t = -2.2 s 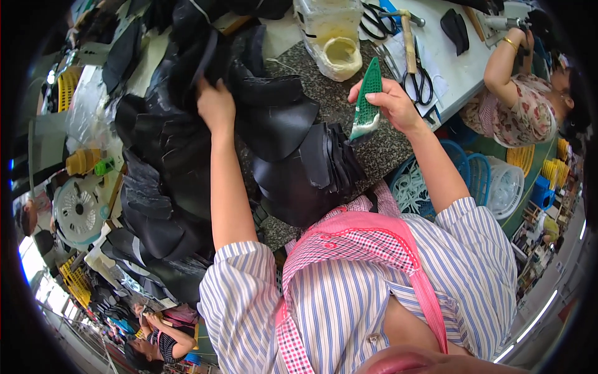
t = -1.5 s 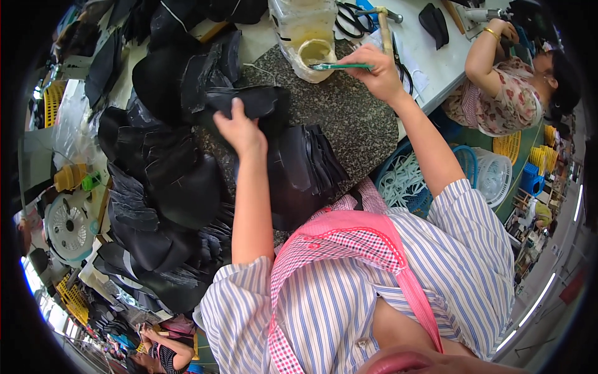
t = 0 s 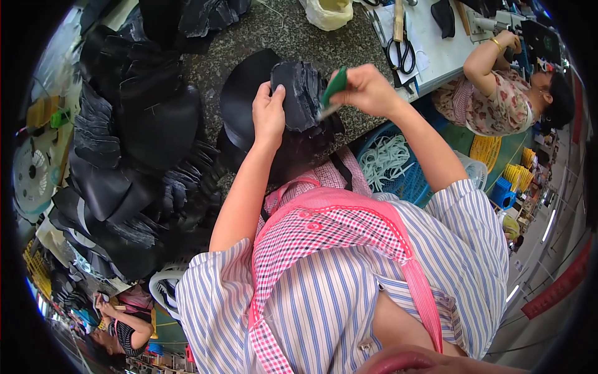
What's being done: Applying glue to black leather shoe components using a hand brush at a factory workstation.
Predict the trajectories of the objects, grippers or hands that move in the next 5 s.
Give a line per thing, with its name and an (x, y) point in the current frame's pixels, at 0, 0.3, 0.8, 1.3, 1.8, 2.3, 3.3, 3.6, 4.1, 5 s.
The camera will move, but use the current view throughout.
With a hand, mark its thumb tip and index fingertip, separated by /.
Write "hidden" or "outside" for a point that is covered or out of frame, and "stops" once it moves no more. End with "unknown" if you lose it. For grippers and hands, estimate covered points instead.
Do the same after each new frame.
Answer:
green glue brush: (333, 92) (332, 49) (354, 11) (376, 32) (339, 69) (330, 84) (348, 21) (342, 15) (379, 36) (340, 85)
black leather shoe piece: (271, 95) (269, 94) (195, 28) outside (191, 1) (191, 1) (191, 1) (191, 1) hidden hidden
black leather shoe piece: hidden hidden (276, 93) (276, 93) (274, 94) (278, 93) (271, 95) (152, 34) (185, 11) (185, 11)
left hand: (282, 87)/(286, 85) (284, 87)/(289, 85) (159, 24)/(162, 19) (215, 27)/(203, 20) (291, 99)/(292, 95) (294, 94)/(300, 93) (279, 88)/(283, 85) (125, 29)/(128, 22) (245, 61)/(230, 50) (303, 112)/(290, 99)
right hand: (332, 97)/(331, 92) (330, 64)/(326, 58) (357, 14)/(358, 10) (376, 31)/(376, 29) (339, 76)/(335, 71) (342, 91)/(338, 85) (347, 29)/(348, 23) (350, 19)/(351, 13) (377, 38)/(378, 39) (345, 90)/(342, 86)

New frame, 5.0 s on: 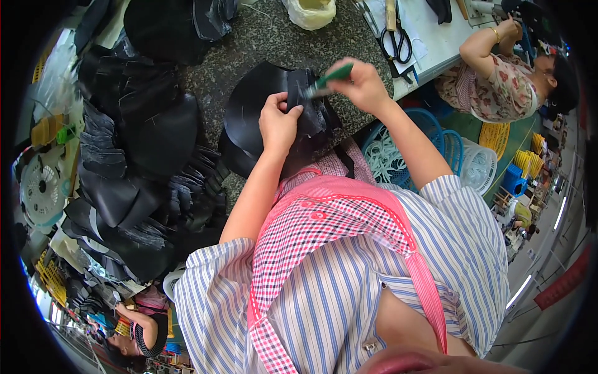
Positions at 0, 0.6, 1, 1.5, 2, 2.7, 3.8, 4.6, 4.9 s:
green glue brush: (329, 80) (331, 98) (330, 40) (331, 26) outside (350, 56) (330, 85) (350, 30) (349, 16)
black leather shoe piece: (273, 105) (274, 105) (276, 107) (268, 104) (144, 4) (168, 17) (168, 17) (168, 17) hidden
black leather shoe piece: hidden hidden hidden hidden (263, 108) (272, 105) (270, 107) (147, 70) (131, 32)
left hand: (297, 110)/(284, 99) (294, 102)/(293, 102) (292, 100)/(293, 96) (279, 100)/(279, 94) (146, 15)/(140, 11) (304, 110)/(281, 99) (283, 99)/(285, 95) (111, 78)/(106, 71) (152, 14)/(139, 7)
right hand: (334, 86)/(331, 81) (343, 110)/(340, 103) (332, 54)/(328, 48) (333, 34)/(333, 27) (345, 9)/(347, 3) (352, 55)/(350, 57) (331, 92)/(325, 88) (350, 28)/(346, 17) (351, 13)/(346, 5)

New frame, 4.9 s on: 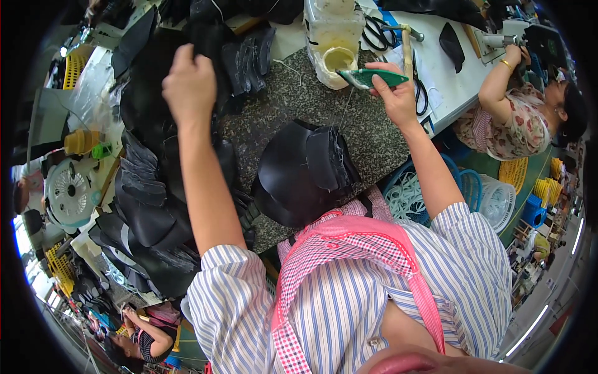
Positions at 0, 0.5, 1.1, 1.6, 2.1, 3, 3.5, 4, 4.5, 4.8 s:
green glue brush: (372, 79) (361, 68) (377, 117) (354, 110) (371, 150) (352, 94) (363, 89) (362, 58) (388, 74) (357, 115)
black leather shoe piece: (178, 75) (204, 75) (204, 75) (204, 75) (204, 75) (204, 75) (204, 75) hidden hidden hidden
black leather shoe piece: (295, 168) (302, 161) (300, 144) (304, 144) (301, 144) (296, 148) (159, 90) (204, 82) stops
left hand: (198, 64)/(185, 53) (338, 175)/(309, 148) (325, 146)/(304, 130) (326, 146)/(317, 145) (319, 145)/(325, 145) (309, 152)/(314, 150) (136, 96)/(130, 89) (316, 157)/(301, 138) (331, 156)/(325, 152) (322, 147)/(320, 144)
right hand: (374, 76)/(369, 67) (366, 71)/(366, 64) (382, 115)/(377, 111) (356, 117)/(351, 115) (370, 145)/(368, 143) (356, 95)/(352, 92) (366, 88)/(365, 87) (360, 63)/(360, 59) (388, 75)/(388, 74) (357, 121)/(356, 118)

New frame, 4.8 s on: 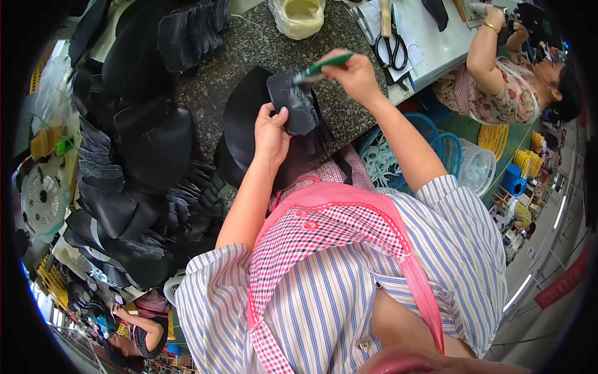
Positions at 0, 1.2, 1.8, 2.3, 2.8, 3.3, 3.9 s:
green glue brush: (322, 67) (308, 61) (325, 126) (355, 62) (338, 50) (337, 28) (370, 43)
black leather shoe piece: (267, 108) (263, 115) (256, 114) (169, 64) (145, 47) (154, 42) hidden
left hand: (285, 107)/(282, 104) (279, 118)/(281, 107) (276, 111)/(276, 101) (152, 78)/(141, 67) (157, 57)/(146, 49) (228, 106)/(220, 91) (103, 15)/(101, 9)
right hand: (323, 74)/(321, 71) (312, 61)/(308, 60) (328, 120)/(323, 117) (355, 65)/(354, 61) (343, 49)/(343, 44) (342, 27)/(340, 28) (375, 42)/(373, 41)

